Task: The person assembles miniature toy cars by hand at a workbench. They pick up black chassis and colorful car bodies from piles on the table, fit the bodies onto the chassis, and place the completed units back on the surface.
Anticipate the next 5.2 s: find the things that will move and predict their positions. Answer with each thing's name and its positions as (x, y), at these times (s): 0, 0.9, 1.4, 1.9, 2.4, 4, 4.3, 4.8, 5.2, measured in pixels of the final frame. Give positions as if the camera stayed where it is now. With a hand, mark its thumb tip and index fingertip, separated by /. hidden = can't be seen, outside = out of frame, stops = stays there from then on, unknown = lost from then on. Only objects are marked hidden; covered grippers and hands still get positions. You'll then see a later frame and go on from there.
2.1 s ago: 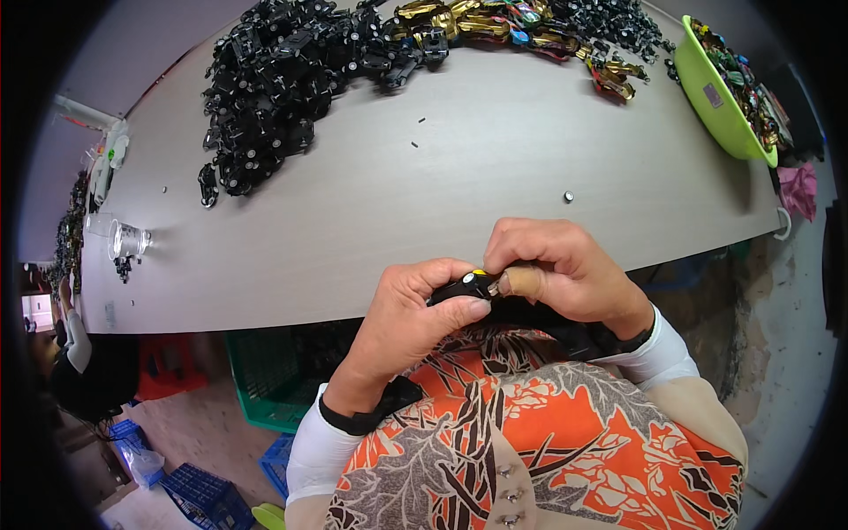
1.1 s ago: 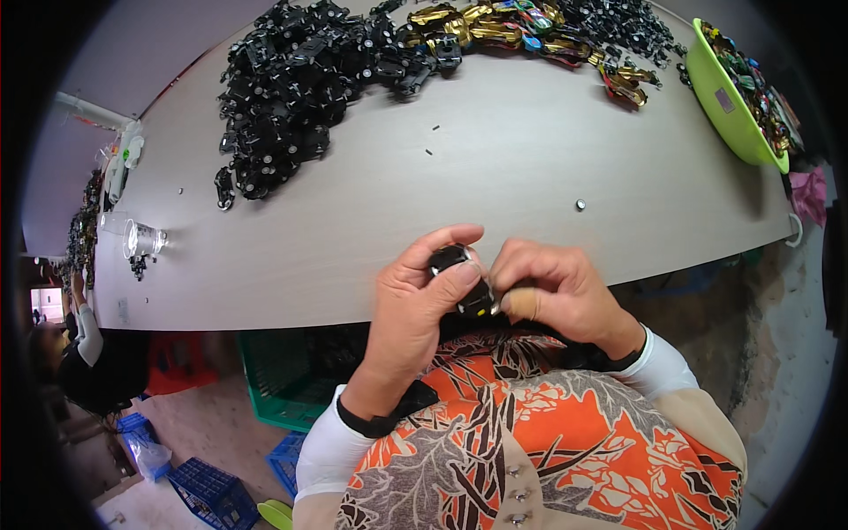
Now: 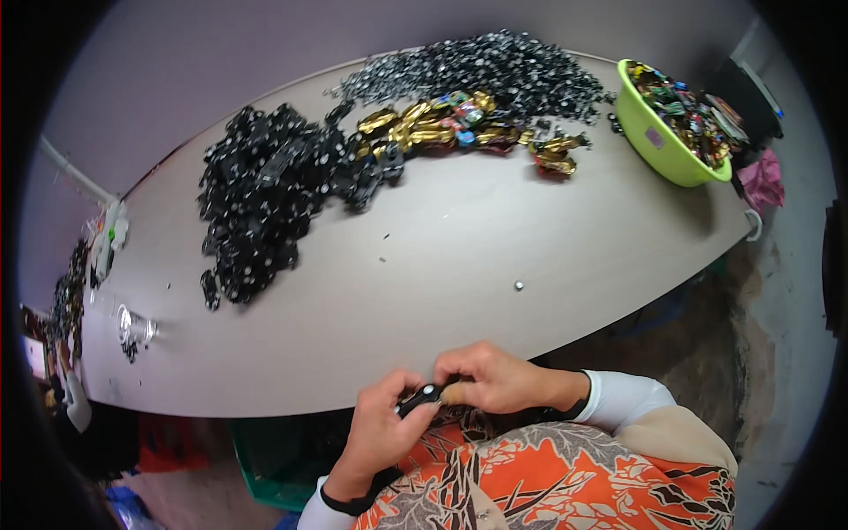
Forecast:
black and yellow toy car: (420, 399) (395, 403) hidden hidden hidden hidden hidden hidden hidden
red and white car body: (554, 163) (554, 163) (536, 162) (483, 240) (480, 225) (481, 289) (470, 298) (479, 284) (469, 290)
small metal hand tool: hidden hidden hidden hidden (515, 202) hidden hidden (507, 266) (498, 288)
left hand: (434, 402)/(425, 390) (410, 410)/(407, 393) (311, 451)/(298, 422) (270, 274)/(247, 241) (371, 285)/(360, 254) (468, 305)/(458, 270) (453, 316)/(453, 271) (437, 310)/(432, 270) (442, 313)/(438, 274)
right hand: (441, 399)/(442, 389) (448, 372)/(436, 361) (546, 168)/(543, 166) (487, 227)/(488, 223) (523, 212)/(513, 202) (481, 296)/(472, 273) (475, 306)/(466, 282) (483, 290)/(483, 258) (471, 301)/(474, 273)

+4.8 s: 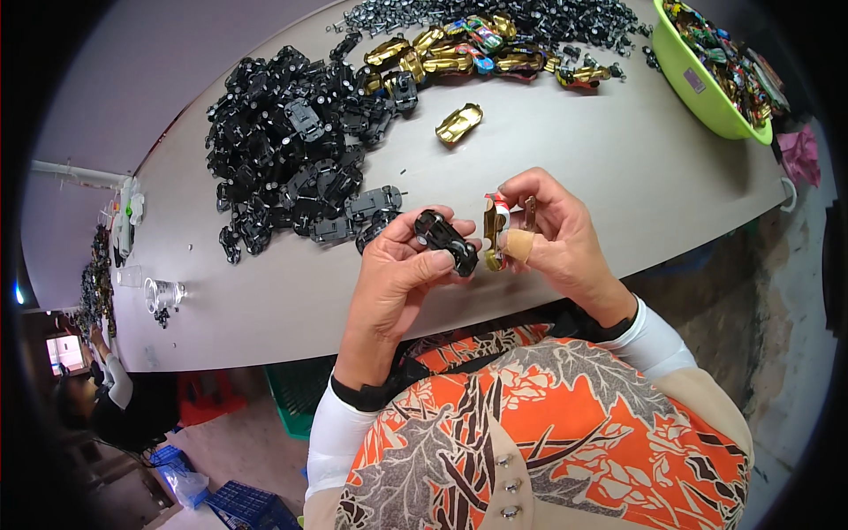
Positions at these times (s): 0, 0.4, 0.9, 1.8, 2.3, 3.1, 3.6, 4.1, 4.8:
red and white car body: (496, 229) (485, 235) (466, 257) (476, 270) hidden hidden (453, 281) (460, 305) hidden
yellow patterned car body with gold underside: (460, 125) (460, 125) (460, 125) (460, 125) (460, 125) (460, 125) (460, 125) (460, 125) (445, 134)
black car chassis: (447, 242) (452, 248) (454, 255) (456, 285) (461, 298) (445, 287) (451, 297) (449, 319) hidden
small metal hand tool: (525, 212) (516, 234) (510, 249) (499, 276) (497, 294) (479, 283) (485, 281) hidden hidden
left hand: (451, 257)/(447, 212) (456, 261)/(453, 217) (468, 280)/(461, 224) (483, 312)/(477, 277) (481, 306)/(478, 297) (451, 286)/(445, 256) (461, 296)/(467, 286) (466, 326)/(466, 315) (320, 371)/(312, 358)
right hand: (499, 237)/(500, 202) (487, 247)/(490, 219) (481, 273)/(461, 238) (505, 278)/(499, 284) (499, 294)/(500, 293) (486, 280)/(475, 273) (492, 279)/(489, 278) (472, 314)/(471, 311) (469, 132)/(440, 124)

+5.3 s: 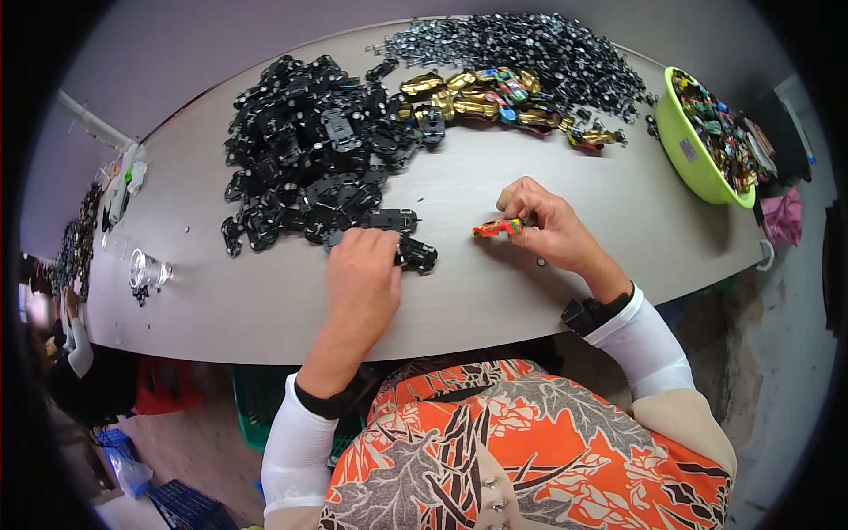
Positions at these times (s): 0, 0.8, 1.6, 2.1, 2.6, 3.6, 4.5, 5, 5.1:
yellow patterned car body with gold underside: (498, 228) (505, 239) (475, 272) (470, 276) (441, 287) (447, 294) (463, 301) stops
black car chassis: (401, 273) (423, 300) (424, 290) (426, 295) (424, 296) (436, 298) (445, 313) (447, 330) (448, 330)
small metal hand tool: hidden hidden (499, 274) (492, 280) (471, 296) hidden (482, 302) (479, 325) (472, 329)
left hand: (393, 270)/(394, 240) (430, 311)/(425, 269) (417, 301)/(413, 259) (420, 306)/(416, 262) (435, 315)/(425, 271) (443, 308)/(442, 269) (447, 316)/(448, 293) (457, 334)/(457, 320) (458, 334)/(457, 322)
right hand: (517, 232)/(510, 219) (516, 256)/(511, 242) (476, 293)/(477, 255) (474, 298)/(472, 261) (459, 307)/(457, 284) (458, 314)/(448, 288) (475, 317)/(475, 304) (477, 325)/(475, 322) (473, 327)/(471, 325)

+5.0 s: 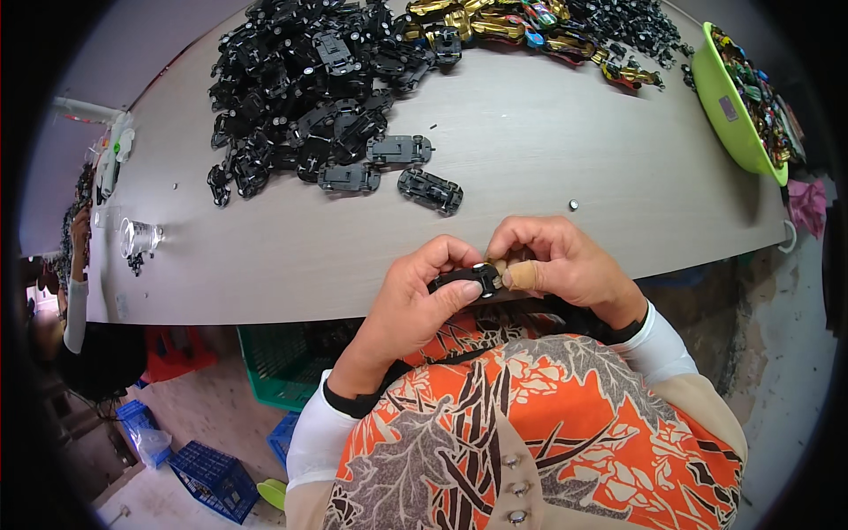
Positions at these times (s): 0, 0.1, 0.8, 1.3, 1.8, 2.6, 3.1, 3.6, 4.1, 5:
green patterned car body: (632, 77) (632, 77) (632, 77) (632, 77) (632, 77) (632, 77) (632, 77) (632, 77) (600, 78) (466, 241)
black car chassis: (465, 281) (467, 280) (449, 256) (453, 264) (456, 285) (423, 289) (318, 356) hidden hidden hidden
black car chassis: (431, 191) (431, 191) (431, 191) (431, 191) (431, 191) (431, 191) (431, 188) (441, 197) (442, 222) (439, 228)
small metal hand tool: (504, 276) (494, 279) (496, 257) (496, 261) (486, 281) (453, 278) hidden hidden hidden hidden
left hand: (477, 285)/(476, 268) (478, 285)/(477, 270) (452, 254)/(444, 228) (466, 279)/(466, 246) (471, 297)/(474, 280) (437, 299)/(440, 282) (324, 359)/(316, 344) (443, 197)/(439, 168) (448, 213)/(448, 189) (429, 202)/(453, 200)
right hand: (501, 275)/(499, 272) (496, 277)/(494, 274) (503, 256)/(491, 245) (505, 256)/(498, 248) (491, 279)/(481, 271) (462, 275)/(450, 269) (460, 194)/(445, 175) (471, 190)/(463, 168) (601, 100)/(602, 87) (479, 240)/(463, 229)

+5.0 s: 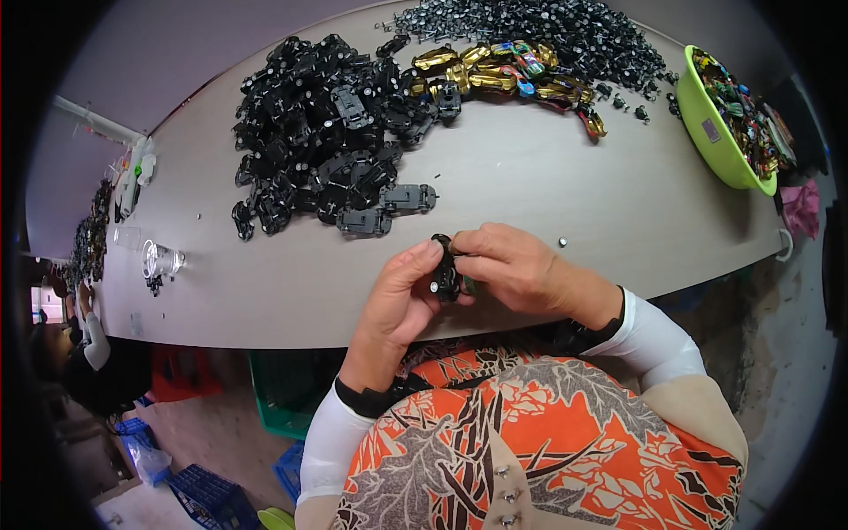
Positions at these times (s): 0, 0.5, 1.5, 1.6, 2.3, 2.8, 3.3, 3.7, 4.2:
green patterned car body: (466, 278) (489, 260) (466, 284) (466, 283) (471, 277) (476, 280) (484, 302) (492, 313) (492, 305)
black car chassis: (444, 268) (448, 270) (457, 280) (457, 280) (463, 276) (470, 281) (470, 302) (479, 318) (468, 314)
small metal hand tool: hidden hidden (490, 284) (489, 283) (493, 278) (489, 279) (485, 280) (495, 295) (500, 314)
left hand: (434, 245)/(455, 243) (438, 269)/(445, 232) (465, 300)/(462, 256) (466, 301)/(463, 256) (472, 290)/(473, 251) (463, 290)/(475, 253) (472, 306)/(456, 243) (470, 293)/(491, 295) (486, 317)/(482, 302)
right hand: (478, 277)/(464, 268) (492, 274)/(487, 229) (481, 305)/(466, 271) (481, 305)/(467, 271) (480, 295)/(474, 269) (487, 289)/(487, 282) (491, 305)/(497, 294) (500, 314)/(506, 294) (511, 317)/(511, 313)

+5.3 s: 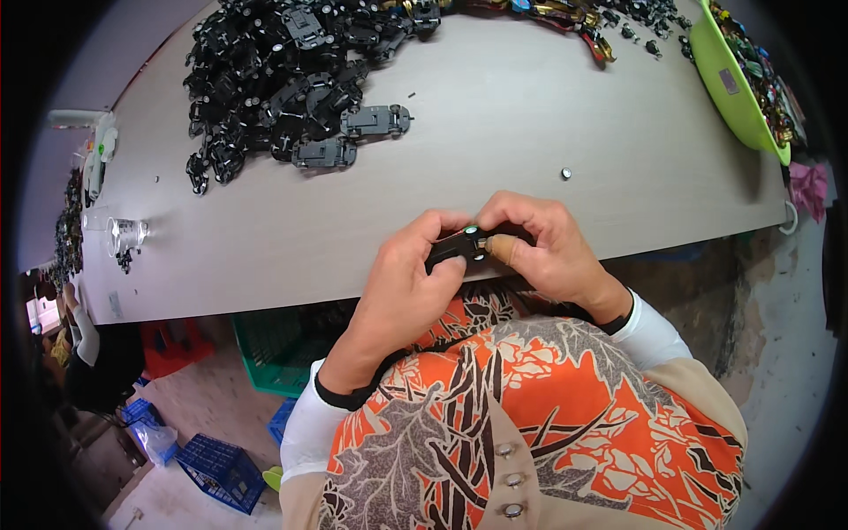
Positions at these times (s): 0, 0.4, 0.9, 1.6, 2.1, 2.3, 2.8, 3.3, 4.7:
green patterned car body: (472, 228) (438, 209) (460, 244) (469, 252) (470, 237) hidden hidden hidden hidden
yellow and red car body: (598, 46) (598, 46) (598, 46) (598, 46) (598, 46) (598, 46) (598, 46) (596, 46) (449, 186)
black car chassis: (457, 249) (438, 242) (451, 254) (456, 269) (460, 253) (457, 254) (419, 299) hidden hidden
small metal hand tool: (484, 244) (483, 248) (495, 251) (491, 269) (493, 250) (493, 243) (454, 294) hidden hidden
left hand: (467, 258)/(467, 228) (444, 226)/(446, 202) (461, 262)/(470, 240) (471, 278)/(477, 256) (470, 261)/(472, 242) (464, 257)/(470, 243) (416, 309)/(420, 290) (300, 336)/(293, 316) (440, 207)/(414, 203)
right hand: (491, 245)/(483, 237) (494, 249)/(491, 245) (503, 258)/(503, 254) (497, 275)/(493, 266) (486, 252)/(482, 238) (498, 245)/(489, 230) (470, 277)/(450, 266) (599, 62)/(597, 52) (468, 204)/(471, 180)

